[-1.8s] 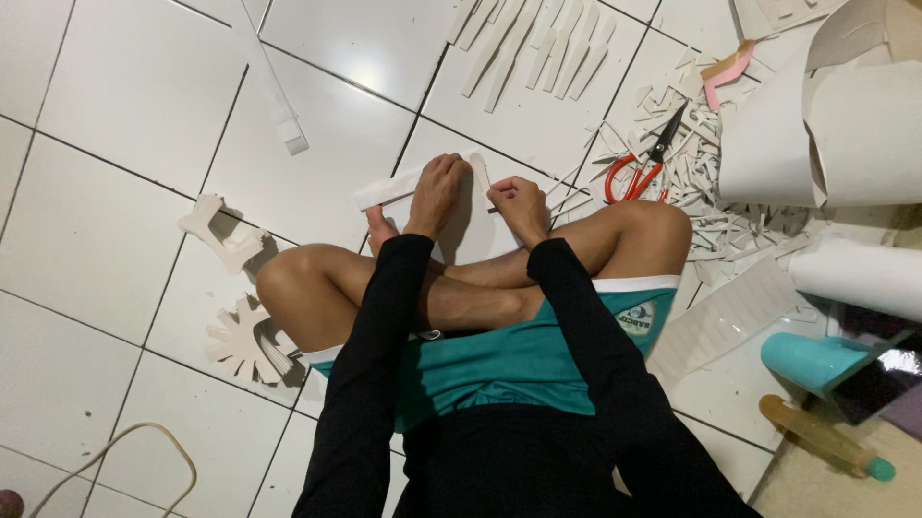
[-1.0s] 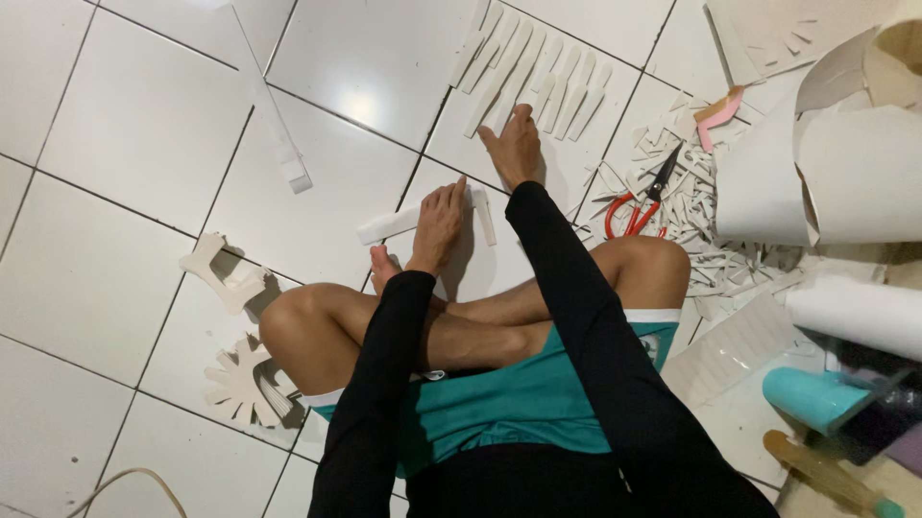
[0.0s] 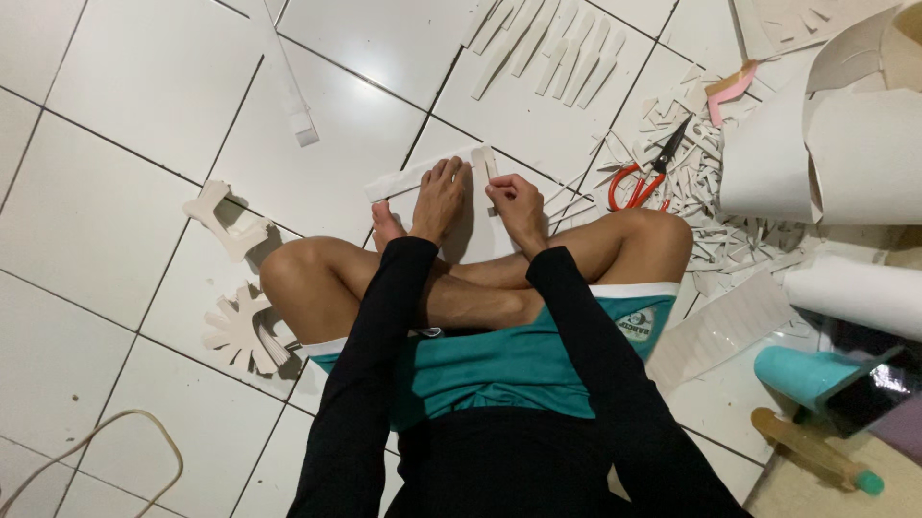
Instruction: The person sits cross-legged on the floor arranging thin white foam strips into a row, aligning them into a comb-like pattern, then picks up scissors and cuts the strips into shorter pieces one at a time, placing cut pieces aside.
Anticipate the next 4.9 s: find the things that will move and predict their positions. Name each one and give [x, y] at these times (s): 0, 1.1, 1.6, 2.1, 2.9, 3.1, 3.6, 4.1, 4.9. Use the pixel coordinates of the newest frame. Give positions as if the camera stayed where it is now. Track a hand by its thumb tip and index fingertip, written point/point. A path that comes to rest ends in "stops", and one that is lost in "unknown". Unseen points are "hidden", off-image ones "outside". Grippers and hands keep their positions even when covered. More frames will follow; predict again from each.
tapered white foam strip: [501, 50] [501, 50] [507, 47] [530, 112] [529, 176] [530, 172] [518, 175] [486, 180] [472, 186]
left hand: [459, 188]/[464, 160] [462, 190]/[470, 160] [472, 193]/[471, 164] [474, 187]/[478, 158] [464, 185]/[463, 164] [464, 195]/[463, 164] [451, 176]/[450, 149] [453, 178]/[452, 153] [455, 188]/[458, 173]
right hand: [488, 187]/[492, 183] [485, 185]/[490, 190] [467, 89]/[477, 66] [513, 121]/[524, 121] [522, 180]/[519, 186] [525, 175]/[516, 175] [518, 184]/[516, 171] [492, 194]/[497, 184] [478, 190]/[483, 187]

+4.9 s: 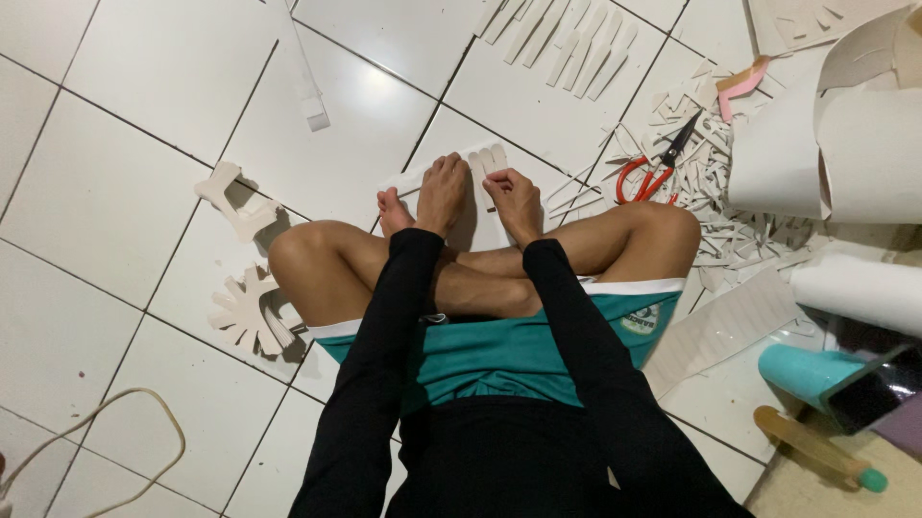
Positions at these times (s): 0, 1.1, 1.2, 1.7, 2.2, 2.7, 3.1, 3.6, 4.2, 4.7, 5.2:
long white base strip: [436, 171] [436, 170] [437, 171] [437, 170] [435, 171] [436, 170] [434, 164] [445, 162] [445, 162] [459, 164] [457, 166]
tapered white foam strip: [545, 30] [545, 30] [545, 30] [545, 30] [545, 30] [545, 30] [545, 30] [545, 30] [534, 111] [525, 177] [489, 181]
left hand: [463, 178]/[466, 163] [461, 177]/[463, 167] [461, 176]/[462, 167] [460, 176]/[464, 164] [387, 173]/[380, 179] [464, 175]/[470, 160] [466, 182]/[471, 162] [523, 76]/[516, 58] [514, 133]/[509, 131] [453, 169]/[456, 151] [464, 180]/[465, 167]
right hand: [485, 180]/[490, 179] [485, 181]/[488, 182] [485, 181]/[488, 181] [484, 182]/[489, 181] [486, 181]/[489, 181] [485, 180]/[489, 181] [495, 167]/[503, 181] [508, 172]/[529, 144] [524, 136]/[523, 134] [522, 176]/[523, 161] [495, 184]/[499, 178]

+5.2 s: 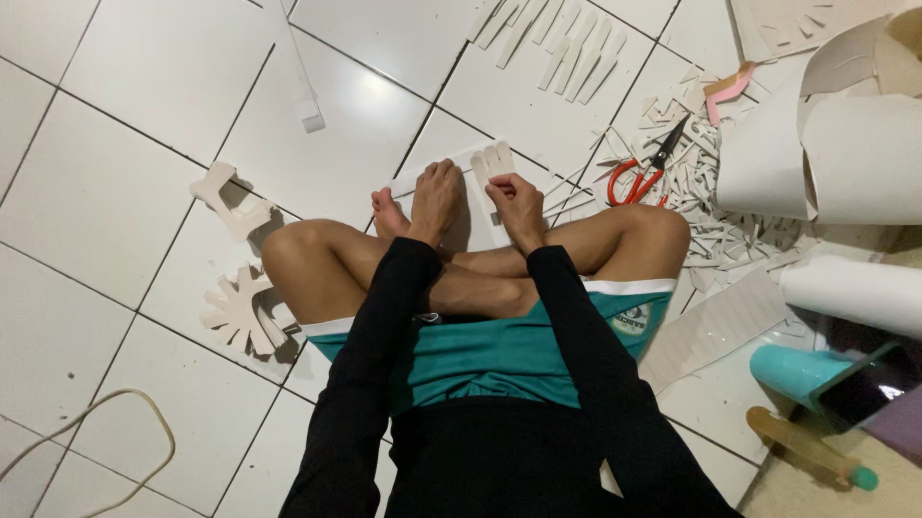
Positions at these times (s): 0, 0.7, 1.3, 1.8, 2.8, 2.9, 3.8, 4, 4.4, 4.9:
tapered white foam strip: [483, 183] [473, 182] [474, 182] [475, 185] [495, 162] stops
tapered white foam strip: [520, 32] [520, 32] [520, 32] [520, 32] [504, 52] [510, 92] [472, 182] stops
left hand: [457, 182]/[459, 169] [458, 183]/[460, 173] [461, 186]/[467, 164] [465, 185]/[464, 167] [497, 76]/[489, 75] [500, 115]/[494, 111] [447, 175]/[457, 161] [446, 176]/[456, 165] stops
right hand: [488, 186]/[493, 180] [479, 183]/[484, 182] [479, 182]/[482, 184] [480, 181]/[486, 189] [494, 176]/[504, 156] [507, 151]/[512, 142] [480, 190]/[483, 186] stops

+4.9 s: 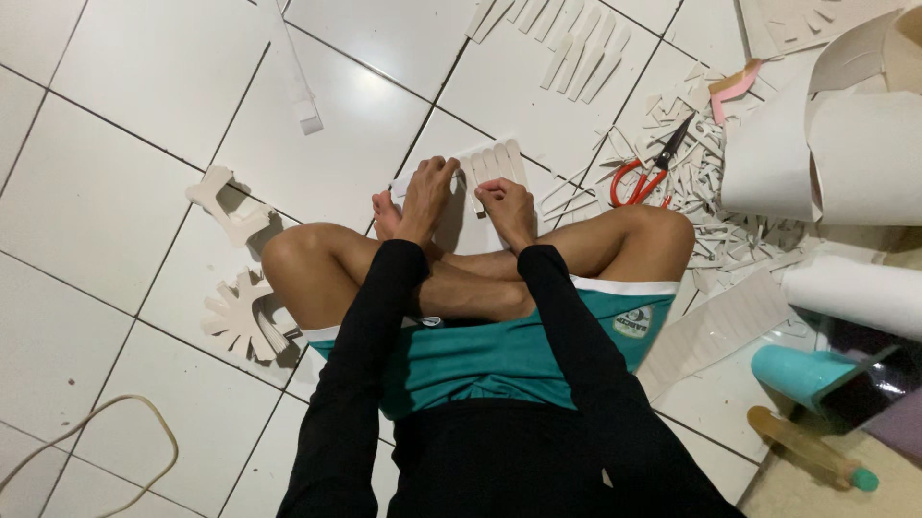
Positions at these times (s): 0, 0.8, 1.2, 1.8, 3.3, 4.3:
long white base strip: [457, 164] [468, 167] [468, 167] [476, 154] [481, 150] [475, 156]
tapered white foam strip: [470, 183] [507, 154] stops
tapered white foam strip: [491, 19] [491, 19] [496, 17] [539, 151] [489, 170] [495, 161]
left hand: [444, 181]/[455, 165] [479, 84]/[477, 72] [473, 31]/[471, 33] [472, 179]/[467, 152] [461, 179]/[477, 155] [469, 61]/[465, 69]
right hand: [478, 189]/[483, 188] [508, 180]/[514, 164] [510, 173]/[524, 169] [535, 161]/[531, 159] [491, 175]/[494, 177] [501, 154]/[502, 160]

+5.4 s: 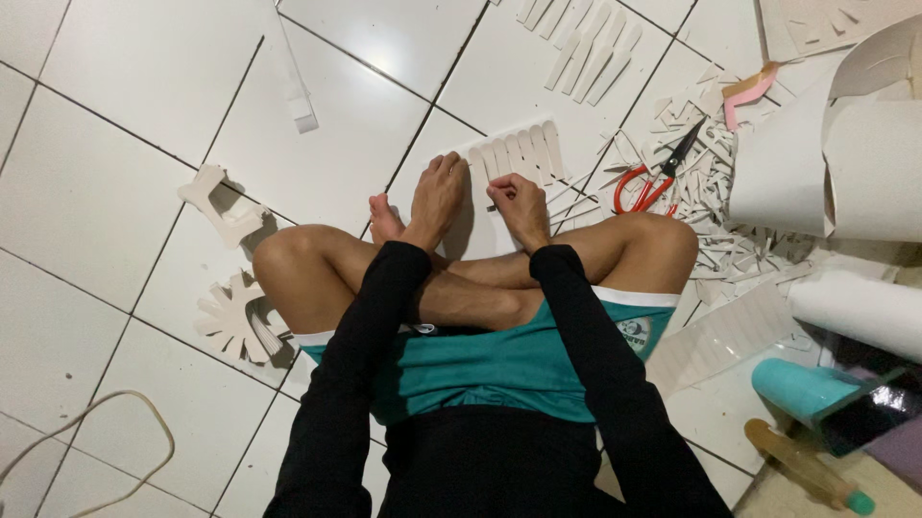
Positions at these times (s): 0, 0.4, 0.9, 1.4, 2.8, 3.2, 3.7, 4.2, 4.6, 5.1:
tapered white foam strip: [562, 62] [562, 62] [562, 62] [562, 62] [541, 58] [534, 153] [523, 164] stops
left hand: [457, 183]/[462, 170] [457, 183]/[462, 167] [465, 184]/[473, 157] [463, 188]/[477, 158] [468, 185]/[483, 153] [473, 182]/[484, 150] [466, 186]/[478, 153] stops
right hand: [489, 188]/[493, 185] [489, 188]/[493, 186] [486, 185]/[491, 186] [543, 74]/[567, 67] [537, 76]/[548, 75] [527, 176]/[534, 166] [510, 176]/[516, 178] stops

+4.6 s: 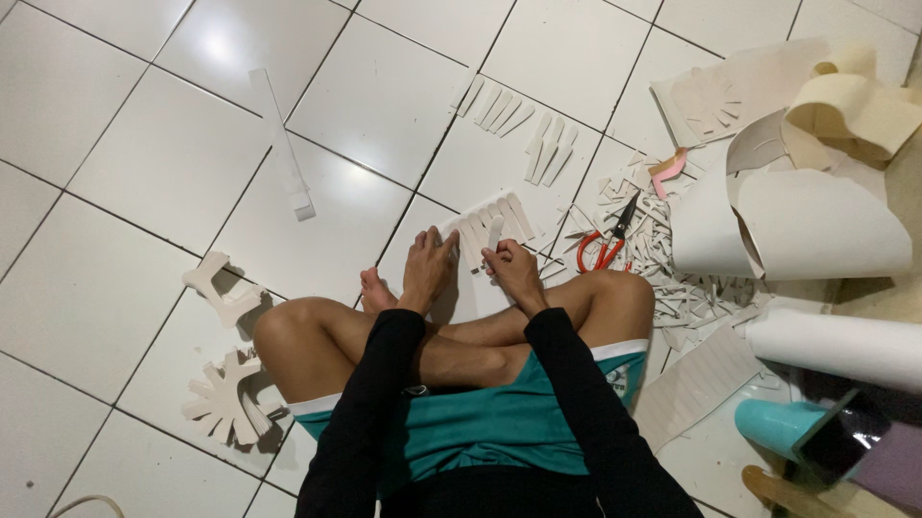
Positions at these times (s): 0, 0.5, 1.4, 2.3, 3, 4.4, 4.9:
tapered white foam strip: [494, 235] [495, 235] [501, 237] [470, 239] [455, 247] [450, 249] [458, 251]
left hand: [446, 262]/[454, 230] [445, 262]/[454, 230] [439, 258]/[438, 234] [430, 244]/[428, 229] [434, 250]/[438, 239] [436, 257]/[444, 232] [432, 248]/[431, 226]
right hand: [484, 251]/[490, 256] [485, 252]/[491, 256] [498, 246]/[503, 247] [468, 247]/[469, 241] [461, 251]/[464, 247] [457, 250]/[459, 250] [508, 206]/[512, 214]

